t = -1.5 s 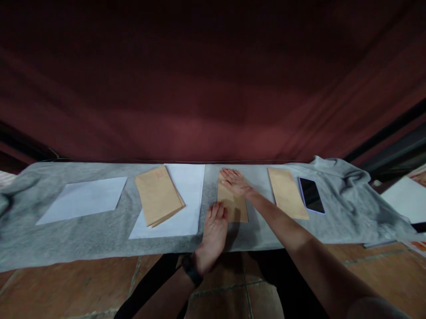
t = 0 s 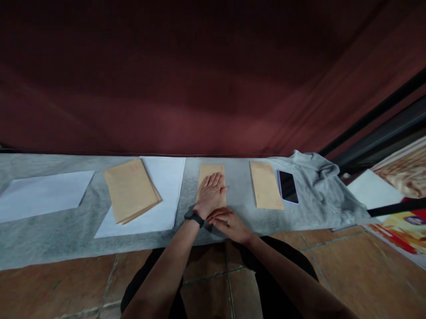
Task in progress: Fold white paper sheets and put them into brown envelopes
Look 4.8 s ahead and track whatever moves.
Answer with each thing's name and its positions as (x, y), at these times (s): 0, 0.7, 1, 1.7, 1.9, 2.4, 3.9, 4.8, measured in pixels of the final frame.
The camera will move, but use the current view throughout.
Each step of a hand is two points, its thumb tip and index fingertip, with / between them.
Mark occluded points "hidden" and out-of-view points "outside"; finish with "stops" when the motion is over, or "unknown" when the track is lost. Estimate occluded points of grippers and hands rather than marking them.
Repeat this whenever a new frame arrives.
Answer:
brown envelope: (212, 186) (212, 186) (212, 186) (212, 186) (210, 185) (210, 177) (210, 187) (210, 187)
left hand: (225, 189)/(224, 177) (225, 205)/(228, 191) (230, 219)/(228, 201) (217, 214)/(220, 206) (212, 204)/(215, 204) (206, 194)/(201, 194) (223, 203)/(225, 192) (213, 208)/(211, 193)
right hand: (211, 222)/(206, 228) (226, 201)/(223, 211) (232, 191)/(229, 194) (232, 191)/(228, 193) (229, 188)/(226, 187) (223, 190)/(217, 191) (223, 206)/(221, 194) (218, 208)/(221, 193)

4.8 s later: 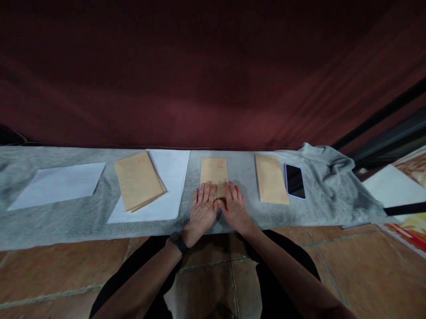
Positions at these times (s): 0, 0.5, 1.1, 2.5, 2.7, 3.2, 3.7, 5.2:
brown envelope: (214, 180) (214, 180) (219, 182) (281, 166) (274, 172) (272, 179) stops
left hand: (215, 201)/(214, 186) (212, 199)/(205, 185) (208, 193)/(199, 177) (229, 198)/(228, 196) (229, 199)/(229, 197) (229, 202)/(230, 200) (229, 202)/(230, 200) (226, 206)/(232, 204)
right hand: (221, 200)/(224, 186) (227, 201)/(230, 187) (215, 209)/(216, 191) (271, 180)/(270, 183) (263, 185)/(266, 187) (266, 194)/(264, 197) (273, 198)/(273, 202) (264, 160)/(268, 157)

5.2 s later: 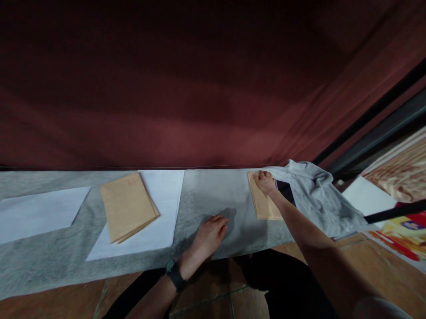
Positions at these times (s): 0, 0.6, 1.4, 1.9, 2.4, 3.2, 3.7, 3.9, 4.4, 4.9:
white paper sheet: (162, 209) (162, 209) (162, 209) (159, 202) (155, 204) (154, 204) (154, 203) (154, 203) (158, 206) hidden
left hand: (224, 227)/(229, 224) (194, 218)/(189, 207) (172, 219)/(174, 219) (166, 216)/(164, 216) (173, 216)/(167, 213) (167, 217)/(170, 216) (163, 213)/(161, 217) (161, 212)/(157, 215) (156, 213)/(154, 212) (148, 217)/(148, 214)
right hand: (256, 177)/(259, 174) (251, 187)/(252, 178) (226, 211)/(220, 205) (226, 211)/(219, 204) (189, 207)/(186, 207) (178, 211)/(173, 215) (172, 208)/(172, 209) (175, 207)/(176, 207) (183, 205)/(181, 207) unknown

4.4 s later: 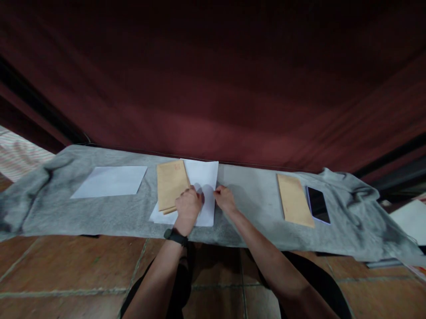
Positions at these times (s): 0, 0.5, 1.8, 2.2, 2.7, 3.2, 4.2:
white paper sheet: (198, 190) hidden (261, 196) (265, 195) (250, 199) stops
left hand: (197, 195)/(193, 193) (189, 197)/(188, 195) (238, 208)/(242, 202) (226, 201)/(228, 200) (231, 197)/(235, 188) (250, 211)/(251, 197) (247, 215)/(247, 199)

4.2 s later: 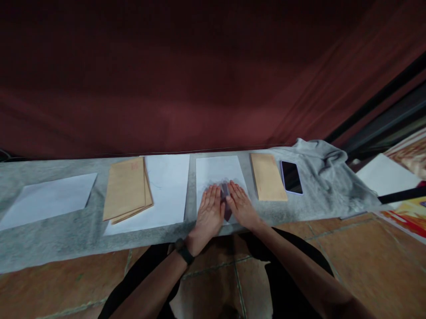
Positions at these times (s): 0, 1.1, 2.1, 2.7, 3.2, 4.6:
left hand: (219, 204)/(218, 188) (215, 179)/(215, 168) (221, 209)/(223, 192) (206, 225)/(222, 210) (199, 201)/(202, 199) (199, 190)/(193, 174)
right hand: (228, 200)/(227, 185) (216, 177)/(217, 169) (235, 185)/(235, 174) (241, 188)/(236, 180) (251, 190)/(239, 185) (245, 187)/(245, 189)

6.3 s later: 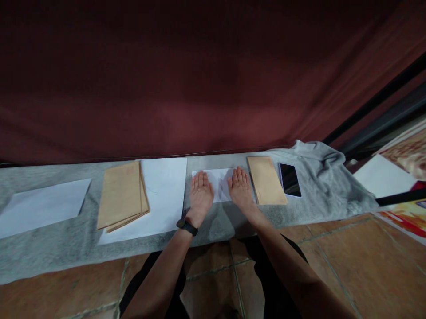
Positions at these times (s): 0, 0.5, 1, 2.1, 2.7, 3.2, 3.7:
left hand: (210, 186)/(206, 174) (213, 186)/(210, 173) (209, 187)/(198, 176) (219, 203)/(209, 187) (212, 194)/(205, 181) (215, 185)/(213, 173) (209, 184)/(201, 173)
right hand: (228, 180)/(233, 171) (215, 182)/(218, 173) (226, 183)/(235, 173) (225, 196)/(232, 181) (228, 190)/(233, 178) (217, 182)/(219, 174) (224, 183)/(232, 172)

